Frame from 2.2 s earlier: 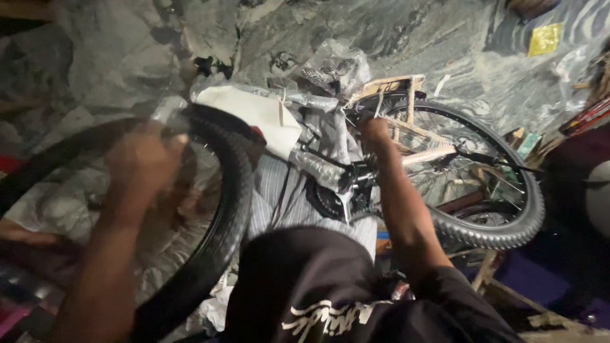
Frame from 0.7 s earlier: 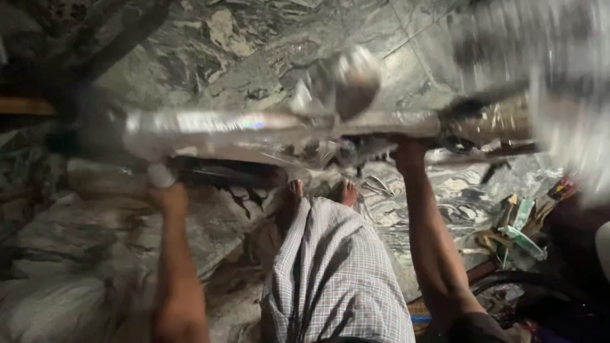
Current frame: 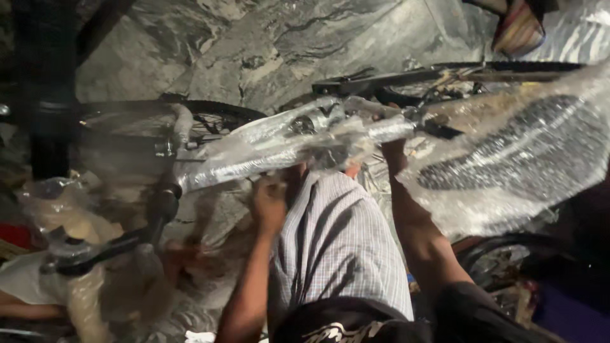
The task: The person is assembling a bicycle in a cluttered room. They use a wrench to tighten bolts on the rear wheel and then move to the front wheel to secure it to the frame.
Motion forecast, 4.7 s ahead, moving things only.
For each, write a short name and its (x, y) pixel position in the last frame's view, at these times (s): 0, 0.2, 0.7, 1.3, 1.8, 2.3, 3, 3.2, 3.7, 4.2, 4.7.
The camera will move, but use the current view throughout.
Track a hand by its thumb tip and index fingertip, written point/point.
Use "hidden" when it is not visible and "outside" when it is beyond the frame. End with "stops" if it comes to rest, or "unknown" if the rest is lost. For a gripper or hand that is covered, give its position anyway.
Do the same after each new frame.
bicycle wrapped in plastic: (310, 143) (330, 147) stops
long silver socket wrench: hidden hidden (422, 223) (422, 278) (467, 257) (459, 261) (456, 196) (450, 181) (444, 180) (452, 180) (452, 180)
left hand: (283, 183)/(275, 179) (336, 187)/(331, 178) (369, 235)/(367, 214) (309, 211)/(303, 200) (366, 247)/(363, 240) (382, 282)/(378, 277) (398, 205)/(393, 191) (414, 169)/(412, 162) (430, 163)/(429, 160) (442, 200)/(447, 195) (391, 241)/(397, 243)
right hand: (377, 127)/(381, 124) (374, 137)/(376, 136) (413, 214)/(410, 219) (409, 268)/(407, 270) (453, 254)/(452, 257) (452, 254)/(448, 256) (449, 195)/(455, 189) (441, 185)/(448, 178) (429, 180)/(441, 175) (446, 197)/(456, 196) (366, 255)/(373, 257)

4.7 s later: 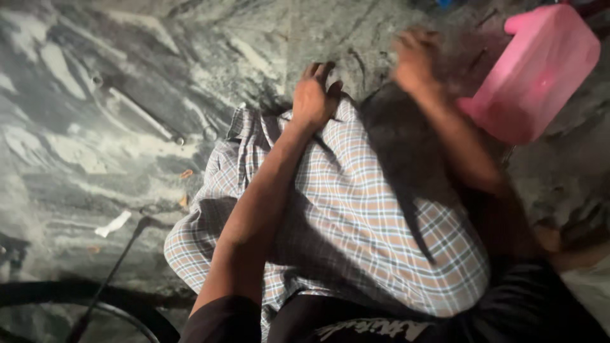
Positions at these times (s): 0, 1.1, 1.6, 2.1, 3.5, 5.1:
left hand: (337, 84)/(331, 64) (186, 164)/(180, 160) (219, 216)/(220, 210) (264, 186)/(263, 178) outside unknown
right hand: (399, 59)/(393, 39) (180, 86)/(178, 77) (41, 167)/(37, 159) (159, 242)/(158, 236) (148, 246)/(145, 239) (126, 270)/(113, 265)

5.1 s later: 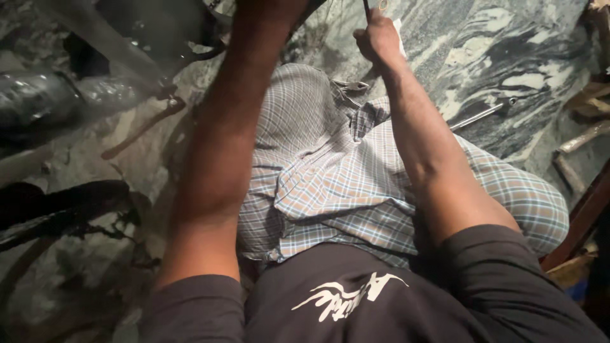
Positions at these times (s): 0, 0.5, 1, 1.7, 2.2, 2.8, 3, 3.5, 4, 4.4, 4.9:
small metal spanner: hidden hidden hidden hidden hidden hidden (311, 48) outside outside outside outside
right hand: (360, 29)/(369, 19) (315, 164)/(307, 153) (323, 105)/(322, 98) (321, 109)/(324, 101) (319, 109)/(315, 104) (308, 84)/(302, 80) (309, 57)/(304, 51) outside outside outside outside

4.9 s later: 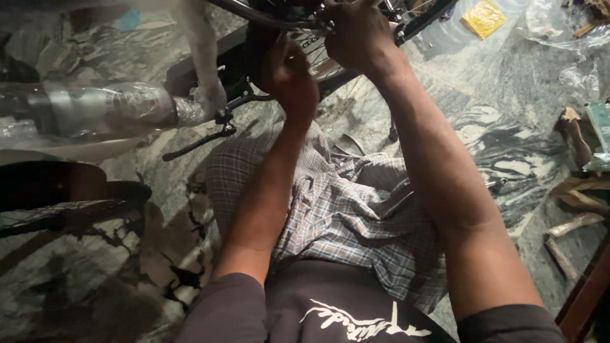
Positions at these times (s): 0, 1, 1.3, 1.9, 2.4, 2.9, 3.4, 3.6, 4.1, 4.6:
left hand: (303, 49)/(300, 48) (309, 41)/(311, 30) (290, 43)/(309, 27) (330, 36)/(329, 31) (302, 20)/(314, 18) (297, 24)/(316, 10) (298, 24)/(316, 4) (298, 24)/(315, 8) (298, 25)/(314, 7) (293, 23)/(312, 7)
right hand: (333, 37)/(324, 16) (342, 23)/(342, 24) (334, 27)/(329, 25) (351, 9)/(345, 5) (329, 19)/(333, 18) (321, 12)/(325, 19) (321, 14)/(328, 12) (319, 16)/(325, 13) (317, 12)/(329, 7) (308, 30)/(328, 9)

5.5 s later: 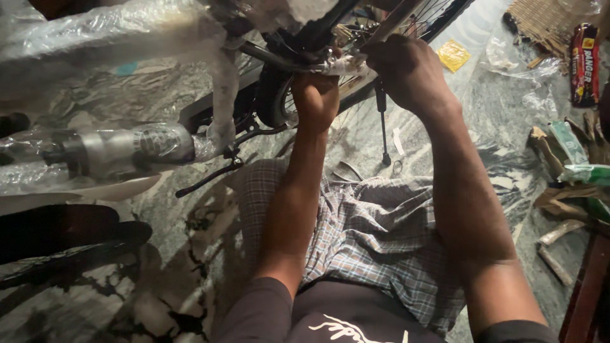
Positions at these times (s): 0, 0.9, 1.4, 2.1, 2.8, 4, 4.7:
small metal spanner: (360, 57) (338, 59) (345, 49) (342, 51) (340, 52) stops
left hand: (309, 62)/(316, 44) (309, 62)/(317, 51) (332, 75)/(332, 72) (306, 64)/(320, 57) (313, 69)/(322, 54) (321, 71)/(324, 54) (323, 67)/(325, 54)
right hand: (373, 63)/(366, 54) (341, 59)/(346, 69) (356, 56)/(361, 59) (354, 52)/(346, 45) (346, 58)/(349, 57) (346, 54)/(354, 51) (354, 51)/(354, 51)

